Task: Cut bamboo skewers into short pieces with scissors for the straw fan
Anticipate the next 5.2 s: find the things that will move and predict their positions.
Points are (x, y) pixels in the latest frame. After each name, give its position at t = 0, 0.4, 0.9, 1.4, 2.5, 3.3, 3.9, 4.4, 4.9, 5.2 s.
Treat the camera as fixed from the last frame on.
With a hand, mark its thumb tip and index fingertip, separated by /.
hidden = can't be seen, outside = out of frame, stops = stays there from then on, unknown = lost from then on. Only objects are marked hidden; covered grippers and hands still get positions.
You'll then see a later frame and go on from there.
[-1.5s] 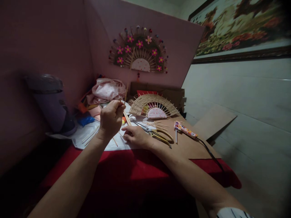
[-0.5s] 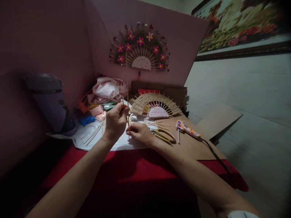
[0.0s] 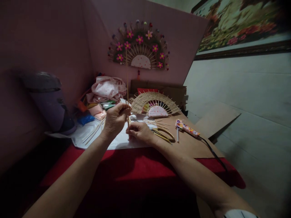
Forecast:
long bamboo skewer: (127, 94) (130, 98) stops
right hand: (126, 133)/(127, 134) (128, 133)/(128, 134) (127, 134)/(127, 135) (128, 132)/(127, 133) (131, 134)/(128, 135) (131, 134)/(129, 136) (130, 133)/(128, 135) (129, 132)/(128, 134) (151, 132)/(153, 132) (158, 135)/(156, 131)

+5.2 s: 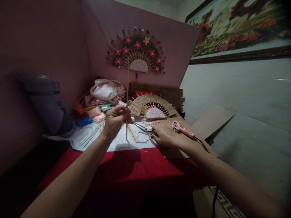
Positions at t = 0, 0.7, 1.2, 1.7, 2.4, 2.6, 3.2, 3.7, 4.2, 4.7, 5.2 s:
gold-handled scissors: (150, 133) (162, 126) (159, 130) (152, 128) (151, 128) stops
long bamboo skewer: (127, 101) (123, 101) (134, 113) (137, 116) stops
short bamboo stick: (127, 126) (124, 127) (118, 139) hidden hidden hidden hidden hidden (117, 144) (120, 142) (119, 142)
left hand: (132, 109)/(130, 114) (128, 107)/(127, 111) (135, 114)/(134, 119) (138, 117)/(135, 124) (138, 118)/(135, 125) (138, 118)/(135, 125) (138, 120)/(135, 126) (134, 119)/(131, 126) (134, 118)/(129, 126) (136, 116)/(135, 123) (136, 116)/(135, 123)
right hand: (156, 136)/(154, 132) (161, 130)/(158, 125) (155, 140)/(154, 131) (149, 136)/(149, 129) (147, 136)/(148, 130) (147, 135)/(148, 130) (145, 138)/(150, 133) (145, 141)/(148, 130) (144, 143)/(149, 131) (143, 139)/(147, 129) (142, 140)/(148, 130)

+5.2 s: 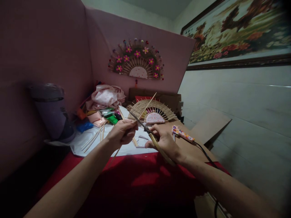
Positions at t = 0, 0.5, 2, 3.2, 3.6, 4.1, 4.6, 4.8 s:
gold-handled scissors: (151, 135) (151, 135) (157, 137) (151, 139) stops
long bamboo skewer: (137, 121) (136, 121) (123, 120) (140, 127) (139, 127) (138, 124) hidden hidden
short bamboo stick: (121, 147) (117, 153) (117, 146) (109, 144) (108, 145) hidden hidden hidden
left hand: (137, 121)/(136, 129) (135, 124)/(132, 129) (128, 114)/(128, 120) (142, 129)/(137, 137) (140, 129)/(135, 137) (139, 123)/(137, 132) (109, 118)/(110, 118) (108, 121)/(108, 121)
right hand: (143, 145)/(148, 135) (144, 146)/(148, 135) (151, 141)/(155, 138) (145, 129)/(142, 127) (143, 129)/(144, 131) (148, 121)/(147, 125) (143, 127)/(141, 128) (133, 132)/(135, 133)

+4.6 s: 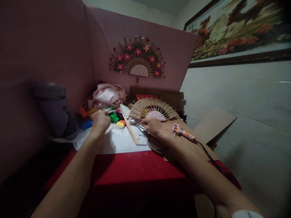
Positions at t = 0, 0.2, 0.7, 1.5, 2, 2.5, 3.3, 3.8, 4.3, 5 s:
long bamboo skewer: hidden hidden (129, 124) (135, 111) (146, 95) (147, 96) (147, 98) (136, 102) (135, 103) (131, 106)
short bamboo stick: hidden hidden hidden (119, 126) (122, 125) (120, 126) (124, 122) (127, 124) (129, 126) (129, 127)
left hand: (110, 117)/(111, 116) (109, 119)/(109, 119) (109, 118)/(110, 119) (117, 107)/(116, 107) (122, 110)/(120, 111) (120, 110)/(119, 111) (127, 116)/(126, 118) (131, 117)/(129, 119) (134, 119)/(131, 122) (135, 120)/(132, 122)
right hand: (143, 125)/(142, 126) (133, 130)/(136, 132) (134, 130)/(134, 133) (135, 122)/(136, 116) (146, 121)/(143, 107) (157, 108)/(156, 106) (135, 121)/(136, 126) (129, 128)/(131, 133) (129, 128)/(129, 133) (128, 133)/(126, 132)

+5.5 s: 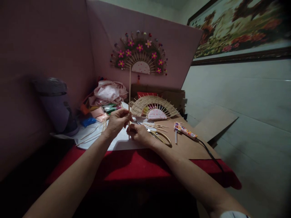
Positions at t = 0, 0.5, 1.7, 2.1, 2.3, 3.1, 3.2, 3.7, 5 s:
gold-handled scissors: (154, 133) (154, 133) (152, 134) (158, 128) (161, 125) (147, 129) (147, 128) (147, 129) (150, 129)
long bamboo skewer: (130, 102) (131, 102) (130, 103) (129, 103) (131, 105) (139, 116) (139, 116) stops
left hand: (134, 114)/(132, 115) (134, 110)/(134, 112) (134, 111)/(133, 114) (133, 110)/(132, 114) (135, 111)/(133, 115) (139, 116)/(136, 125) (140, 116)/(136, 125) (140, 117)/(135, 125) (137, 118)/(133, 126)
right hand: (128, 133)/(128, 134) (128, 134)/(128, 135) (156, 141)/(155, 134) (156, 133)/(154, 126) (159, 131)/(158, 126) (148, 136)/(149, 130) (148, 135)/(149, 130) (147, 134)/(149, 130) (146, 137)/(148, 131)

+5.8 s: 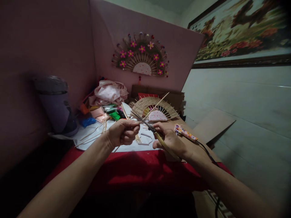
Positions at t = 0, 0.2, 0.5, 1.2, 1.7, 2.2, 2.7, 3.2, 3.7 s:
gold-handled scissors: (156, 133) (155, 133) (157, 133) (151, 139) stops
long bamboo skewer: (140, 121) (140, 120) (139, 119) (137, 117) (145, 120) (144, 122) (143, 124) (130, 116) hidden
left hand: (138, 124)/(134, 131) (137, 123)/(133, 131) (135, 120)/(133, 126) (139, 115)/(137, 124) (143, 123)/(137, 131) (143, 123)/(137, 131) (144, 125)/(137, 134) (137, 114)/(137, 119) (111, 115)/(109, 115)
right hand: (149, 145)/(150, 131) (149, 145)/(151, 133) (151, 143)/(152, 131) (154, 140)/(156, 141) (150, 122)/(147, 117) (146, 123)/(147, 124) (148, 125)/(147, 129) (152, 123)/(150, 124) (137, 129)/(139, 132)

